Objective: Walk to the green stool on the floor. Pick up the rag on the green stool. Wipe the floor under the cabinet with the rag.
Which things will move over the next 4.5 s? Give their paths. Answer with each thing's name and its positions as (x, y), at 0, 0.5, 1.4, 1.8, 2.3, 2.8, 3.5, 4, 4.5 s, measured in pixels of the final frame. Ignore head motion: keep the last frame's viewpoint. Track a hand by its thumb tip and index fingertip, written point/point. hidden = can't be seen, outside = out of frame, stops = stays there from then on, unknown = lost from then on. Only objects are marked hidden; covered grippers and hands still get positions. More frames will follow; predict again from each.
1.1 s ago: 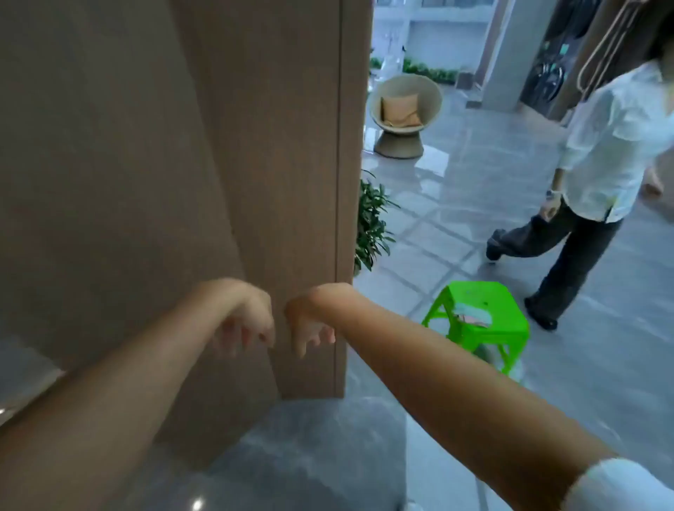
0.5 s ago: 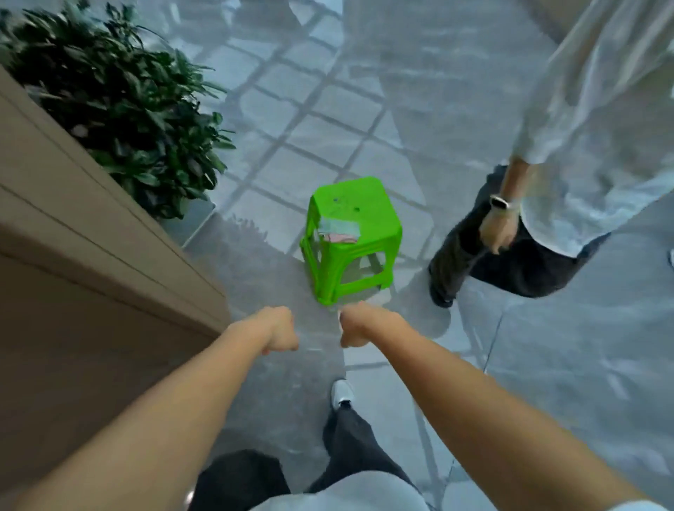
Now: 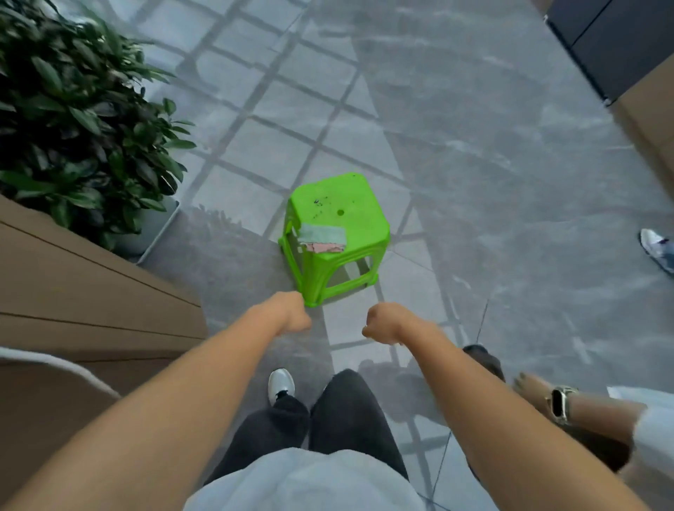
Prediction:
green and pink rag: (322, 238) (322, 238) (288, 266) (280, 366) (242, 341) (214, 335) (222, 352) (212, 292) (214, 303)
left hand: (305, 324)/(296, 327) (309, 260)/(303, 265) (292, 265)/(288, 267) (280, 370)/(275, 371) (241, 345)/(241, 343) (245, 355)/(214, 368) (246, 356)/(215, 367) (251, 356)/(214, 366) (239, 366)/(223, 368)
right hand: (367, 330)/(372, 333) (352, 263)/(356, 257) (294, 255)/(288, 249) (283, 354)/(282, 354) (240, 330)/(236, 330) (219, 355)/(209, 334) (233, 364)/(217, 352) (215, 300)/(211, 288) (223, 306)/(214, 297)

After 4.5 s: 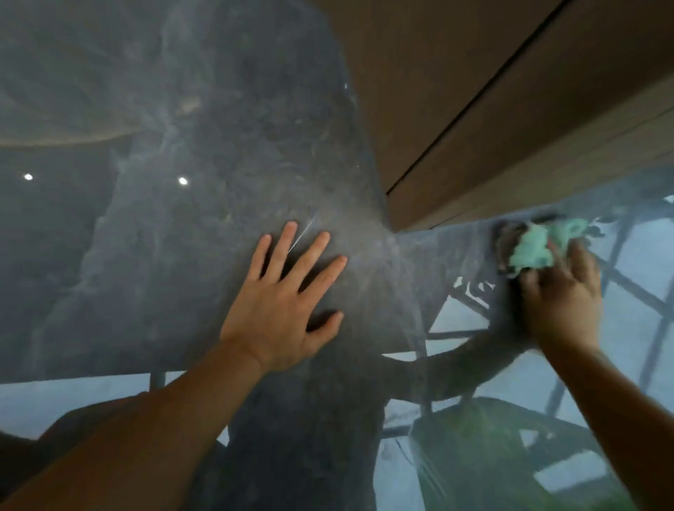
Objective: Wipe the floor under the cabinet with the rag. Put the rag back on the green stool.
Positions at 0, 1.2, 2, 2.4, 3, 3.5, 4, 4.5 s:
green and pink rag: (542, 244) (279, 44) (330, 169) (331, 143) (559, 245) (644, 257) (362, 273) hidden
left hand: (338, 311)/(338, 258) (278, 280)/(257, 234) (281, 281)/(260, 231) (281, 276)/(259, 226) (279, 274)/(256, 224) (274, 274)/(259, 216) (300, 257)/(277, 232) unknown
right hand: (526, 270)/(543, 245) (217, 106)/(270, 63) (307, 202)/(324, 150) (310, 170)/(321, 117) (511, 262)/(555, 235) (618, 288)/(646, 250) (336, 327)/(317, 297) unknown

